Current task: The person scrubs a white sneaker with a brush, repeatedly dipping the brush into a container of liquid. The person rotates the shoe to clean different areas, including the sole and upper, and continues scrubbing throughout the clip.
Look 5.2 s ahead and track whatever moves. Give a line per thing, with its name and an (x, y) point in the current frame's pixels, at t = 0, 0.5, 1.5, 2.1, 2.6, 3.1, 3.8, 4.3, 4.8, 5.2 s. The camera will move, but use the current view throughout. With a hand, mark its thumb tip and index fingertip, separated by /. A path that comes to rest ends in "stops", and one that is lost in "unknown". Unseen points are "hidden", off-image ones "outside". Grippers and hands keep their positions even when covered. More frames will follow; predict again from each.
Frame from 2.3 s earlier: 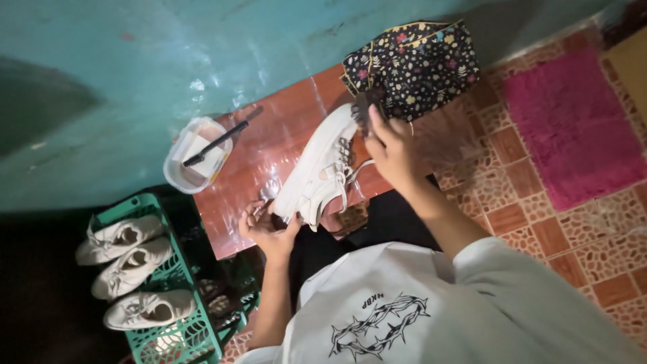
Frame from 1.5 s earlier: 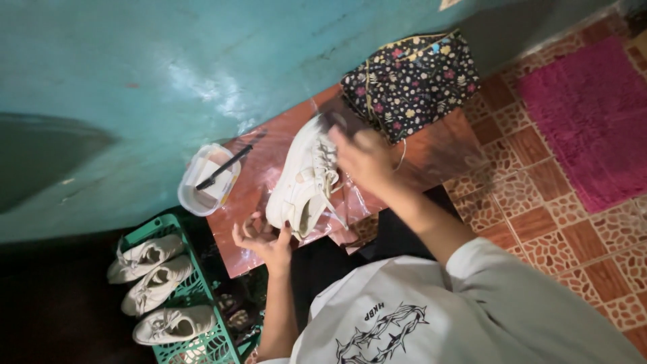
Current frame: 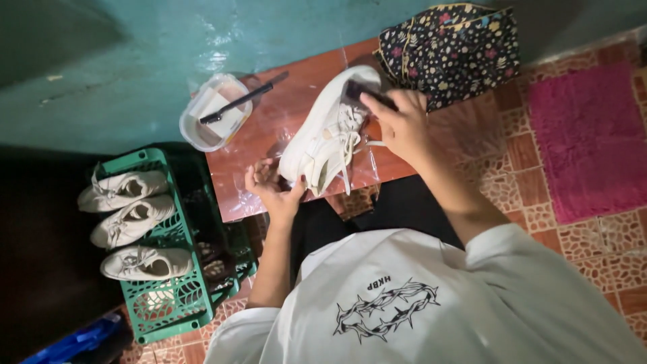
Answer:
white sneaker: (326, 133) (327, 134) (327, 136) (327, 134) (329, 131) (328, 134) (330, 131) (331, 123) (336, 133) (340, 130)
black scrub brush: (364, 95) (352, 107) (346, 99) (334, 115) (312, 146) (330, 128) (326, 168) (325, 152) (345, 144) (328, 177)
left hand: (303, 175)/(247, 166) (304, 176)/(248, 166) (305, 177)/(251, 167) (306, 176)/(250, 168) (307, 176)/(253, 166) (307, 176)/(254, 167) (307, 177)/(253, 166) (313, 174)/(258, 166) (321, 179)/(264, 171) (321, 179)/(266, 169)
right hand: (380, 111)/(362, 100) (371, 130)/(353, 117) (362, 122)/(352, 107) (346, 139)/(338, 128) (327, 164)/(315, 157) (341, 153)/(331, 139) (338, 189)/(326, 178) (336, 182)/(327, 165) (352, 168)/(342, 152) (341, 197)/(328, 187)

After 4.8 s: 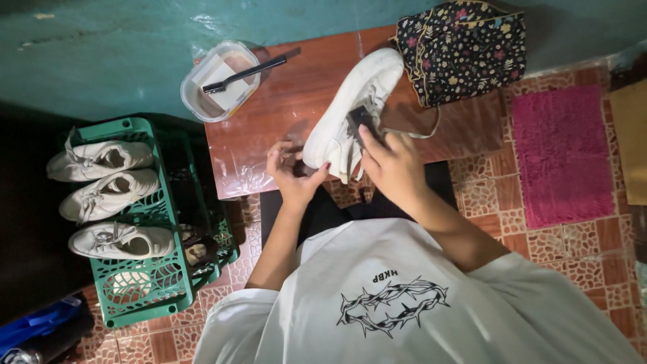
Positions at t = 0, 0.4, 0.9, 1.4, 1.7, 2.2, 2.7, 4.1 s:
black scrub brush: (363, 124) (344, 156) (379, 87) (380, 107) (364, 115) (350, 127) (362, 96) (376, 98)
right hand: (366, 149)/(360, 132) (355, 177)/(344, 165) (400, 106)/(394, 75) (403, 106)/(388, 93) (379, 106)/(365, 103) (368, 118)/(353, 119) (384, 102)/(372, 87) (395, 107)/(389, 88)

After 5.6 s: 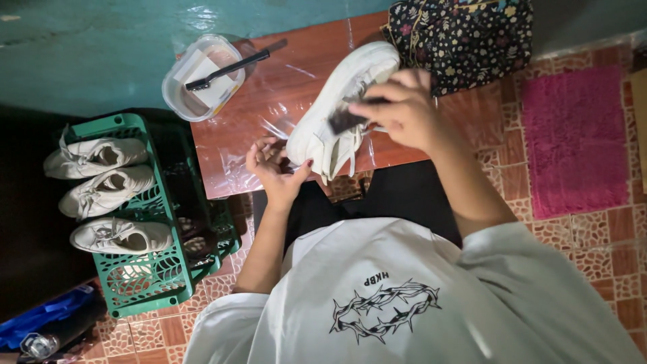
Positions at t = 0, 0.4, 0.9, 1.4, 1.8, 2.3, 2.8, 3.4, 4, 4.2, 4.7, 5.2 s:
black scrub brush: (348, 118) (359, 102) (357, 107) (353, 115) (355, 113) (361, 107) (371, 99) (357, 115) (347, 125) (356, 122) (336, 156) (361, 116)
right hand: (367, 110)/(354, 111) (383, 89)/(367, 93) (377, 102)/(365, 101) (372, 107)/(358, 109) (373, 109)/(361, 109) (383, 108)/(372, 105) (394, 122)/(390, 98) (367, 141)/(363, 123) (353, 151)/(350, 136) (360, 150)/(358, 135) (346, 179)/(339, 167) (374, 147)/(373, 129)

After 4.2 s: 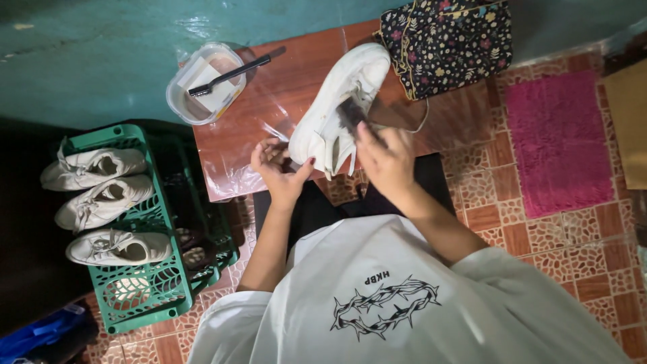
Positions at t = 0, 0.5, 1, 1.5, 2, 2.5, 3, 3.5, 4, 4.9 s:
white sneaker: (338, 108) (336, 108) (337, 111) (338, 112) (338, 114) (334, 113) (336, 116) (336, 113) (337, 111) (321, 113)
black scrub brush: (354, 116) (337, 149) (358, 111) (338, 109) (352, 105) (351, 89) (357, 82) (351, 78) (391, 47) (364, 47)
left hand: (311, 158)/(257, 143) (310, 158)/(255, 143) (311, 159)/(259, 143) (314, 159)/(260, 143) (313, 160)/(260, 144) (313, 159)/(260, 144) (317, 160)/(262, 146) (315, 159)/(261, 144) (310, 159)/(258, 143) (290, 155)/(242, 141)
right hand: (359, 143)/(357, 129) (347, 171)/(340, 158) (372, 140)/(371, 122) (358, 124)/(347, 109) (368, 100)/(360, 101) (363, 87)/(356, 91) (367, 83)/(364, 86) (368, 91)/(359, 82) (398, 71)/(405, 43) (370, 74)/(355, 52)

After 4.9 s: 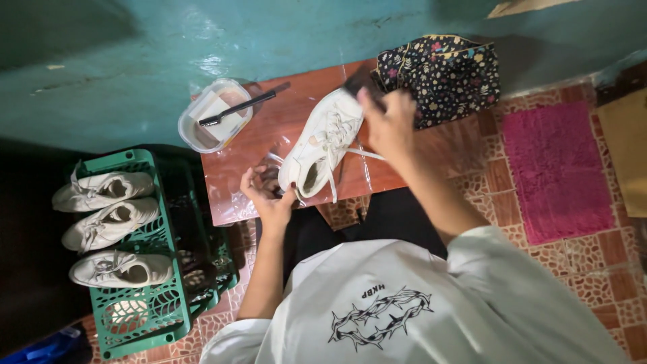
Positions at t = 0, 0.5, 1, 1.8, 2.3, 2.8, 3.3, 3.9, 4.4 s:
white sneaker: (323, 144) (322, 144) (324, 145) (346, 164) (342, 155) (349, 137) (346, 133) (350, 135) (348, 139)
black scrub brush: (364, 86) (363, 88) (372, 92) (386, 113) (354, 144) (331, 168) (324, 182) (342, 161) (367, 113)
left hand: (293, 182)/(248, 169) (296, 185)/(248, 171) (299, 186)/(252, 177) (326, 201)/(292, 194) (329, 189)/(285, 181) (339, 177)/(296, 156) (338, 176)/(295, 160) (339, 179)/(300, 162) (339, 180)/(303, 166)
right hand: (369, 109)/(355, 91) (379, 115)/(362, 96) (386, 114)/(374, 98) (399, 136)/(395, 109) (369, 164)/(361, 143) (337, 181)/(341, 184) (342, 197)/(325, 189) (355, 178)/(336, 167) (371, 159)/(354, 148)

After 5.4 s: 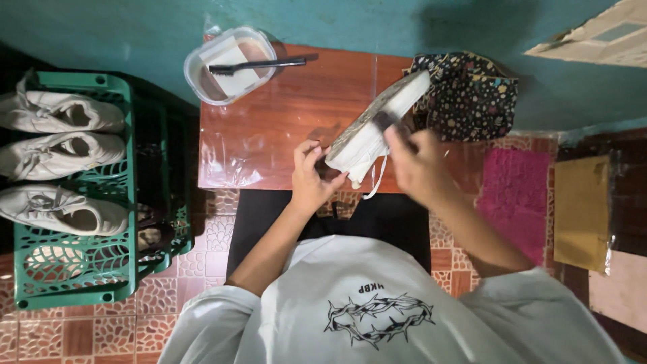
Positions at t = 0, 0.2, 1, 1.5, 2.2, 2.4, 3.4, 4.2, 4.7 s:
black scrub brush: (389, 126) (416, 102) (366, 157) (359, 164) (381, 131) (351, 151) (349, 149) (353, 153) (384, 139)
left hand: (348, 171)/(321, 148) (346, 170)/(319, 148) (346, 171)/(318, 145) (340, 166)/(301, 135) (330, 163)/(284, 132) (331, 164)/(287, 133) (332, 163)/(291, 133) (340, 169)/(307, 140) (344, 174)/(313, 143)
right hand: (428, 115)/(429, 83) (422, 132)/(423, 101) (375, 179)/(370, 162) (364, 186)/(361, 171) (377, 158)/(376, 139) (359, 170)/(353, 157) (362, 172)/(351, 155) (354, 157)/(358, 184) (388, 161)/(386, 143)

